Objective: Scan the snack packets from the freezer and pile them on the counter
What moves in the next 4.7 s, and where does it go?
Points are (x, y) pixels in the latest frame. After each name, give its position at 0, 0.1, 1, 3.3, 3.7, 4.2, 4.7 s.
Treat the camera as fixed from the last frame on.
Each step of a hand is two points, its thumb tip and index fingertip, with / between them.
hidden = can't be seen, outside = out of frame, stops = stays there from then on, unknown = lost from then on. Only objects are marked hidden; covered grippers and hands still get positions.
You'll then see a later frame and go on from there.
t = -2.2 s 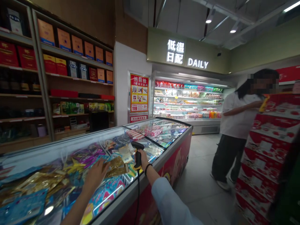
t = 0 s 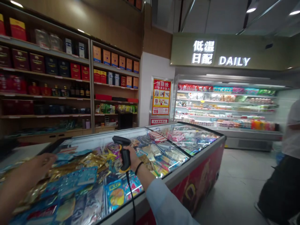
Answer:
black and yellow barcode scanner: (124, 153) (113, 157) (87, 173) (87, 175) (128, 153) (165, 151) (161, 155)
gold snack packet: hidden hidden (26, 171) (42, 163) (37, 156) (138, 155) (141, 161)
right hand: (125, 146)/(121, 150) (113, 150)/(108, 154) (86, 167)/(79, 171) (84, 168)/(82, 171) (128, 150)/(123, 150) (166, 150)/(164, 149) (162, 150)/(159, 153)

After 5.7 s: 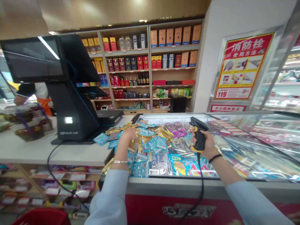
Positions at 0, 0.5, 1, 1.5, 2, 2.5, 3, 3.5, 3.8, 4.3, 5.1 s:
black and yellow barcode scanner: (200, 134) (158, 139) (157, 140) (155, 142) (158, 139) (201, 133) (241, 148) (240, 148) (240, 148) (240, 148) (230, 137)
gold snack packet: (129, 127) (130, 127) (132, 127) (134, 125) (134, 126) (181, 122) (201, 139) (205, 143) (207, 144) (208, 143) (199, 142)
left hand: (138, 138)/(137, 133) (129, 147)/(129, 141) (131, 124)/(130, 125) (127, 122)/(125, 125) (128, 122)/(127, 124) (168, 117)/(168, 115) (193, 137)/(192, 131) (196, 139)/(195, 141) (199, 142)/(199, 142) (200, 143)/(199, 143) (155, 120)/(156, 118)
right hand: (200, 131)/(195, 131) (157, 134)/(153, 135) (155, 136)/(153, 139) (151, 140)/(153, 143) (157, 135)/(156, 137) (203, 129)/(198, 131) (243, 143)/(236, 143) (240, 144)/(235, 144) (239, 145)/(234, 144) (239, 145)/(234, 144) (228, 134)/(225, 127)

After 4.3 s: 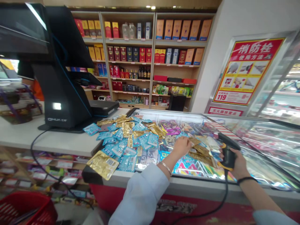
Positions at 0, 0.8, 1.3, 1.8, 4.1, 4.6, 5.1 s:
black and yellow barcode scanner: (228, 152) (220, 140) (154, 129) (149, 134) (232, 150) (230, 151) (228, 152)
gold snack packet: (198, 144) (189, 142) (189, 142) (189, 142) hidden hidden hidden
gold snack packet: hidden hidden (123, 120) (124, 122) (201, 144) (199, 144) (198, 145)
left hand: (190, 143)/(190, 143) (148, 115)/(150, 114) (124, 123)/(124, 120) (124, 118)/(122, 117) (187, 141)/(189, 139) (185, 143)/(187, 140) (184, 145)/(187, 143)
right hand: (228, 149)/(224, 147) (219, 137)/(217, 129) (155, 126)/(151, 126) (149, 129)/(146, 131) (223, 137)/(217, 135) unknown

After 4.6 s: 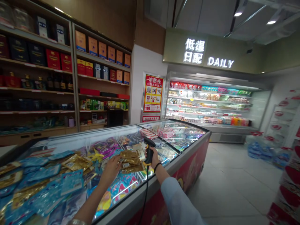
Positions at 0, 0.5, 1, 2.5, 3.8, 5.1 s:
black and yellow barcode scanner: (150, 151) (150, 151) (151, 150) (65, 178) (67, 177) (149, 151)
gold snack packet: hidden hidden hidden outside (4, 171) (109, 146)
left hand: (119, 160)/(122, 156) (119, 163)/(122, 159) (120, 165)/(123, 161) outside outside (111, 151)/(107, 142)

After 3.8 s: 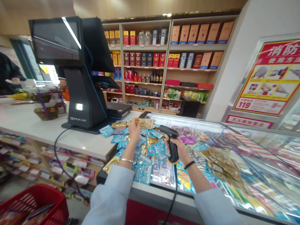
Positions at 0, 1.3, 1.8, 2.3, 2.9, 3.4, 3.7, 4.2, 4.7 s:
black and yellow barcode scanner: (172, 144) (278, 178) (291, 192) (292, 194) (227, 149) (169, 142) (171, 141) stops
gold snack packet: (146, 124) (197, 135) (222, 157) stops
small blue snack packet: hidden hidden hidden hidden hidden hidden (144, 131) (148, 129) (144, 122)
left hand: (139, 122)/(140, 120) (200, 142)/(194, 130) (219, 160)/(215, 152) (222, 161)/(214, 148) (156, 122)/(151, 116) (141, 129)/(137, 130) (144, 131)/(137, 130) (147, 130)/(145, 132) (143, 124)/(139, 123)
right hand: (170, 140)/(169, 140) (279, 171)/(268, 168) (290, 182)/(280, 181) (293, 184)/(283, 183) (228, 144)/(220, 143) (168, 137)/(164, 139) (171, 136)/(167, 137) stops

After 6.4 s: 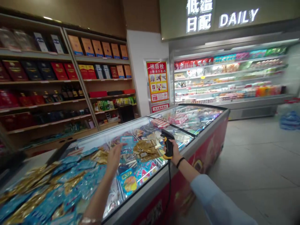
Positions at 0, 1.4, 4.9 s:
black and yellow barcode scanner: (168, 144) (153, 150) (153, 144)
left hand: (121, 143)/(123, 145) (53, 181)/(56, 174) (104, 149)/(104, 145)
right hand: (169, 139)/(165, 140) (152, 146)/(148, 148) (151, 136)/(147, 139)

